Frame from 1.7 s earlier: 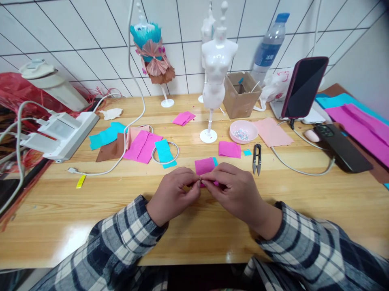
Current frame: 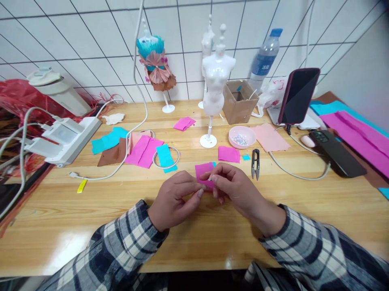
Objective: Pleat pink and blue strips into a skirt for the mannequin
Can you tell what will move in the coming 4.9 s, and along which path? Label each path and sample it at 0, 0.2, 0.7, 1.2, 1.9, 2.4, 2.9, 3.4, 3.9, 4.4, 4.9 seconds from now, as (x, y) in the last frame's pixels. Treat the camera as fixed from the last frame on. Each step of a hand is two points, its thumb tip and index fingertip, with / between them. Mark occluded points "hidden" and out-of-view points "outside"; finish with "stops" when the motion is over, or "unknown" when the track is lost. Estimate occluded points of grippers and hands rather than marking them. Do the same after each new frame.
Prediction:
tiny white tape backing strip: (210, 178) (223, 165) (243, 90) hidden hidden hidden hidden hidden hidden hidden hidden
left hand: (202, 190)/(210, 192) (200, 190)/(208, 190) (193, 184)/(203, 186) (192, 186)/(206, 182) (197, 185)/(204, 185) (198, 188)/(203, 191) (201, 187)/(205, 187) (199, 184)/(205, 181) (201, 192)/(208, 188) (200, 199)/(198, 184) (199, 184)/(199, 186)
right hand: (208, 179)/(212, 181) (224, 162)/(232, 167) (243, 88)/(240, 87) (240, 125)/(230, 125) (204, 183)/(200, 183) (204, 184)/(203, 184) (207, 181)/(203, 181) (208, 181)/(200, 172) (206, 181)/(204, 181) (212, 178)/(204, 177) (211, 180)/(203, 161)

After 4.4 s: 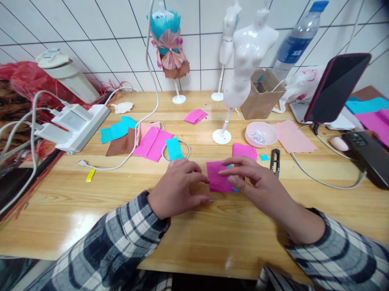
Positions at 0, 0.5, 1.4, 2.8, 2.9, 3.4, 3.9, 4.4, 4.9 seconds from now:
pink crepe paper piece with blue edge: (220, 177) (220, 173) (223, 173) (219, 180) (219, 180) (227, 196) (219, 174) (221, 181) (213, 172)
left hand: (212, 199)/(210, 182) (211, 182)/(211, 184) (214, 183)/(216, 184) (208, 192)/(207, 192) (206, 192)/(207, 193) (208, 189)/(208, 191) (202, 176)/(203, 178) (207, 175)/(196, 181) (216, 174)/(213, 170)
right hand: (228, 178)/(219, 176) (226, 179)/(219, 158) (225, 179)/(221, 182) (217, 183)/(211, 168) (216, 180)/(213, 168) (215, 179)/(217, 170) (216, 177)/(223, 173) (208, 155)/(209, 134) (216, 150)/(221, 131)

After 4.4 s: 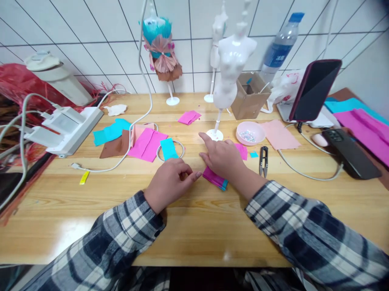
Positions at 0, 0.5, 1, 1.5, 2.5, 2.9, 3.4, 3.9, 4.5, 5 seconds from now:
pink crepe paper piece with blue edge: (215, 179) (206, 170) (206, 172) (205, 181) (205, 190) (203, 187) (200, 192) (202, 187) stops
left hand: (200, 173)/(190, 180) (208, 172)/(206, 168) (202, 167)/(202, 163) (200, 171)/(204, 171) (200, 174)/(202, 172) (198, 171)/(199, 173) (196, 174)/(197, 173) (198, 170)/(198, 170) (199, 171)/(199, 170) (191, 171)/(191, 172)
right hand: (202, 155)/(201, 134) (207, 148)/(211, 131) (212, 145)/(217, 138) (201, 169)/(202, 155) (202, 168)/(201, 171) (204, 167)/(196, 165) (204, 171)/(200, 171) (206, 167)/(204, 168) (207, 166)/(207, 169) (207, 166)/(209, 171)

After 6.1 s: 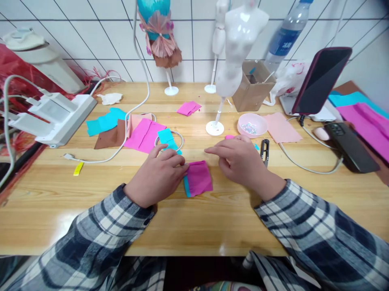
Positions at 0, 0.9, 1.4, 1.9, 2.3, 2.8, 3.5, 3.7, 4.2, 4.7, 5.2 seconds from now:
pink crepe paper piece with blue edge: (198, 179) (200, 177) (201, 178) (201, 178) (201, 178) (197, 176) (197, 175) (196, 149) (197, 160) stops
left hand: (187, 171)/(184, 172) (187, 172)/(190, 170) (190, 173)/(189, 170) (190, 173)/(190, 170) (190, 173)/(191, 169) (188, 161)/(186, 149) (192, 170)/(191, 151) (175, 150)/(171, 126) (198, 181)/(193, 176) (194, 173)/(192, 176) (192, 169)/(189, 170)
right hand: (220, 158)/(204, 153) (214, 160)/(205, 159) (212, 161)/(204, 163) (203, 157)/(205, 158) (205, 157)/(204, 157) (209, 158)/(207, 161) (206, 158)/(207, 161) (216, 159)/(212, 159) (209, 170)/(210, 171) (209, 169)/(209, 169) (213, 167)/(213, 170)

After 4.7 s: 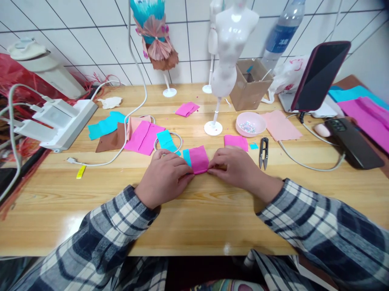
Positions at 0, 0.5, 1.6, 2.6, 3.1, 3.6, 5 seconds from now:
small blue paper strip: (167, 141) (167, 141) (156, 140) (165, 139) stops
left hand: (193, 174)/(191, 176) (191, 169)/(189, 171) (192, 169)/(185, 162) (194, 181)/(197, 168) (199, 188)/(200, 171) (198, 189)/(198, 171) (190, 167)/(191, 170)
right hand: (209, 169)/(209, 169) (212, 167)/(213, 170) (200, 188)/(191, 171) (210, 183)/(199, 169) (213, 186)/(204, 165) (217, 182)/(208, 168) (210, 170)/(211, 168)

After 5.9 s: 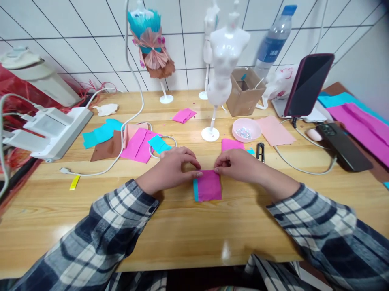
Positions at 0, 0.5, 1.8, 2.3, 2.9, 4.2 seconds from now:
left hand: (202, 174)/(201, 170) (198, 173)/(198, 171) (195, 172)/(196, 172) (193, 173)/(193, 174) (191, 174)/(194, 179) (190, 182)/(190, 186)
right hand: (217, 170)/(216, 173) (215, 169)/(213, 171) (214, 169)/(213, 170) (217, 170)/(213, 171) (221, 174)/(215, 176) (222, 186)/(211, 171)

